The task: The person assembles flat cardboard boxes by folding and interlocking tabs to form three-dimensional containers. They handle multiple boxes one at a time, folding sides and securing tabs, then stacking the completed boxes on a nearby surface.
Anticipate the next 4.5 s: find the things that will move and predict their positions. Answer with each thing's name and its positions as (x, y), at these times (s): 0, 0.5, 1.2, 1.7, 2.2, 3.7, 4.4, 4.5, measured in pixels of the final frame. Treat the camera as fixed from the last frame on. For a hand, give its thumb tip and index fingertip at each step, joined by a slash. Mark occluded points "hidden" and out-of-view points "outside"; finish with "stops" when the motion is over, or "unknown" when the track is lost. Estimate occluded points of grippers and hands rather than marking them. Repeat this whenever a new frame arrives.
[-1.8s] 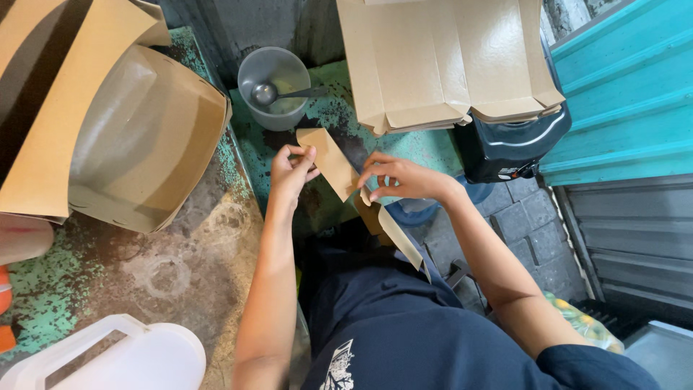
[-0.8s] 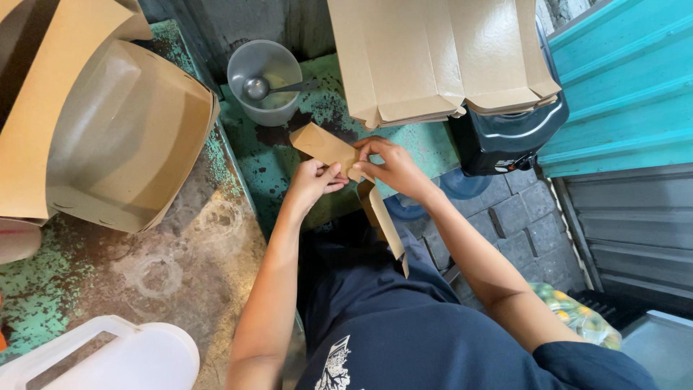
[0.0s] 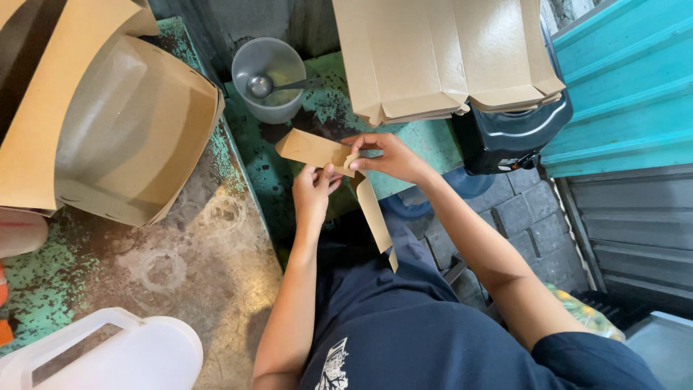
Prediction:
brown cardboard food box: (349, 177) (349, 182) (347, 186) (351, 187) (350, 186) (348, 183) (366, 178) (360, 176)
left hand: (331, 165)/(332, 161) (342, 166)/(343, 160) (344, 161)/(338, 158) (350, 157)/(348, 151) (345, 158)/(356, 151) (367, 162)/(360, 156) (313, 159)/(326, 152) (316, 155)/(339, 152)
right hand: (351, 167)/(354, 158) (358, 156)/(361, 152) (350, 148)/(350, 145) (358, 146)/(355, 135) (370, 171)/(356, 129) (385, 165)/(377, 137) (398, 169)/(412, 138) (401, 165)/(399, 140)

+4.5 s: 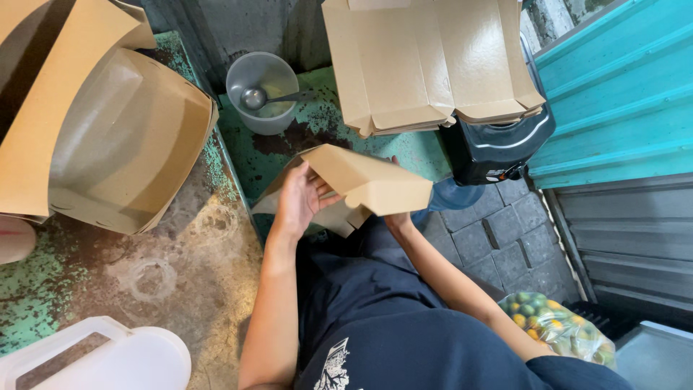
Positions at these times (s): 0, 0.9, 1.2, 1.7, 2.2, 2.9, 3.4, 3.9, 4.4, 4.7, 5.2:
brown cardboard food box: (352, 186) (339, 161) (337, 154) (333, 144) (333, 146) (331, 150) (333, 153) (324, 155) (328, 157) (324, 162) (324, 163)
left hand: (308, 165)/(332, 162) (355, 186)/(352, 169) (357, 181)/(357, 170) (363, 187)/(360, 178) (361, 189)/(358, 181) (363, 192)/(360, 185) (361, 193)/(350, 177) (347, 181)/(343, 175) (351, 193)/(346, 175) (348, 189)/(346, 179) (345, 186)/(343, 179)
right hand: (392, 175)/(390, 151) (378, 205)/(377, 196) (375, 193)/(377, 189) (377, 186)/(377, 185) (374, 187)/(377, 186) (378, 190)/(380, 188) (375, 196)/(378, 193) (358, 207)/(358, 208) (367, 172)/(358, 177) (367, 183)/(361, 188) (366, 183)/(366, 189)

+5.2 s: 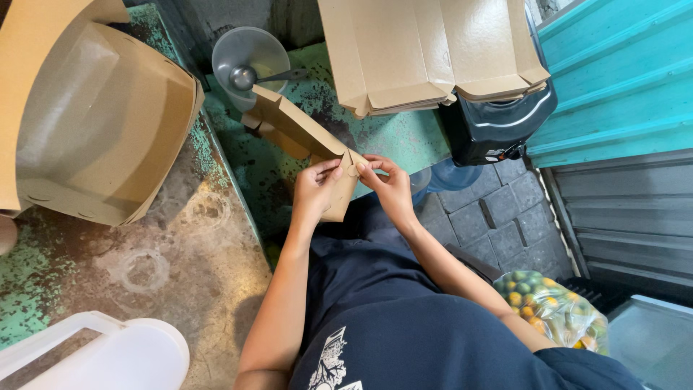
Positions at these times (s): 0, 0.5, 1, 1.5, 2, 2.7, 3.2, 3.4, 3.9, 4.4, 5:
brown cardboard food box: (319, 146) (324, 149) (327, 149) (326, 150) (321, 153) (324, 153) (341, 154) (357, 144) (349, 151) (346, 143) (343, 138)
left hand: (341, 170)/(340, 162) (345, 172)/(343, 164) (347, 170)/(342, 166) (354, 171)/(347, 166) (353, 171)/(346, 163) (368, 186)/(360, 180) (286, 149)/(303, 151) (276, 149)/(265, 146) (282, 149)/(282, 149) (273, 145)/(275, 146) (272, 144)/(274, 146)
right hand: (362, 166)/(363, 172) (361, 173)/(361, 181) (359, 176)/(360, 179) (360, 171)/(377, 173) (360, 161)/(354, 150) (352, 173)/(357, 139) (402, 143)/(397, 150) (426, 135)/(416, 139) (439, 252)/(430, 244) (488, 319)/(484, 302) (485, 327)/(472, 307)

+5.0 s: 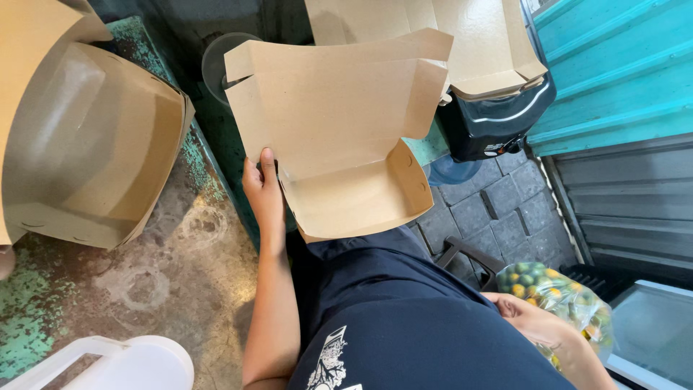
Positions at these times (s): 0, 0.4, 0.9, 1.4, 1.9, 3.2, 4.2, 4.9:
brown cardboard food box: (339, 141) (339, 139) (340, 139) (341, 140) (343, 140) (337, 138) (343, 138) (334, 155)
left hand: (267, 151)/(269, 152) (267, 150)/(270, 152) (271, 151)/(273, 148) (271, 151)/(273, 147) (273, 150)/(274, 146) (271, 151)/(275, 158) (274, 150)/(276, 146) (330, 161)/(309, 142)
right hand: (488, 323)/(475, 303) (497, 332)/(465, 315) (472, 323)/(448, 288) (465, 314)/(441, 291) (493, 334)/(479, 304) (463, 294)/(442, 282) (456, 193)/(452, 180) (383, 153)/(386, 121)

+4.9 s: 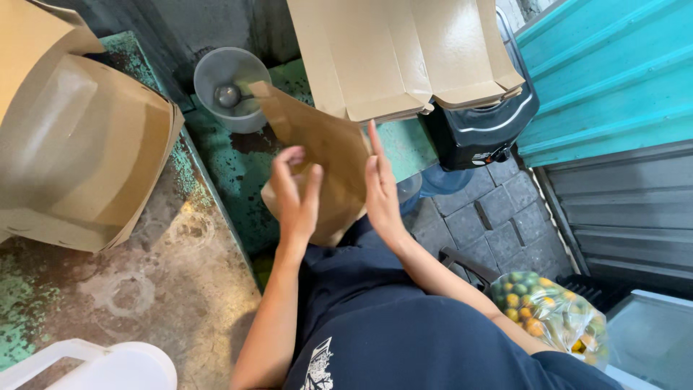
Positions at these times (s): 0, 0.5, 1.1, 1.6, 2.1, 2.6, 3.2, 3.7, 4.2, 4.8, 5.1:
brown cardboard food box: (323, 163) (301, 176) (313, 206) (317, 211) (315, 211) (312, 212) (313, 209) (313, 211) (310, 201) (312, 201) (321, 195)
left hand: (318, 168)/(298, 150) (330, 168)/(327, 166) (331, 185)/(331, 183) (340, 195)/(339, 191) (345, 197)/(333, 181) (348, 200)/(338, 188) (339, 191)/(340, 186) (344, 189)/(341, 184) (316, 163)/(304, 143) (292, 156)/(297, 160) (318, 166)/(316, 166)
right hand: (369, 160)/(373, 130) (355, 161)/(338, 140) (350, 169)/(351, 168) (355, 176)/(350, 171) (358, 183)/(350, 175) (356, 188)/(350, 175) (364, 180)/(360, 177) (349, 175)/(337, 168) (323, 179)/(323, 139) (324, 177)/(315, 156) (346, 160)/(348, 154)

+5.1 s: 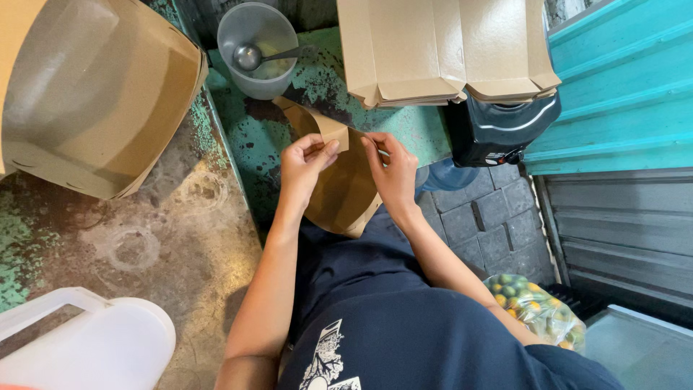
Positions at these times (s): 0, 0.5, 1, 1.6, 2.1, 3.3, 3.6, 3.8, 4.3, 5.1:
left hand: (334, 144)/(331, 143) (349, 149)/(348, 151) (353, 155)/(351, 145) (356, 154)/(356, 145) (354, 154)/(356, 145) (344, 155)/(349, 157) (345, 160)/(349, 161) (343, 161)/(346, 162) (346, 159)/(352, 163) (349, 156)/(356, 159)
right hand: (365, 141)/(368, 135) (368, 146)/(370, 140) (367, 149)/(364, 144) (368, 148)/(367, 143) (369, 147)/(368, 141) (359, 154)/(361, 148) (355, 159)/(365, 157) (353, 161)/(364, 159) (357, 163)/(366, 161) (356, 157)/(366, 158)

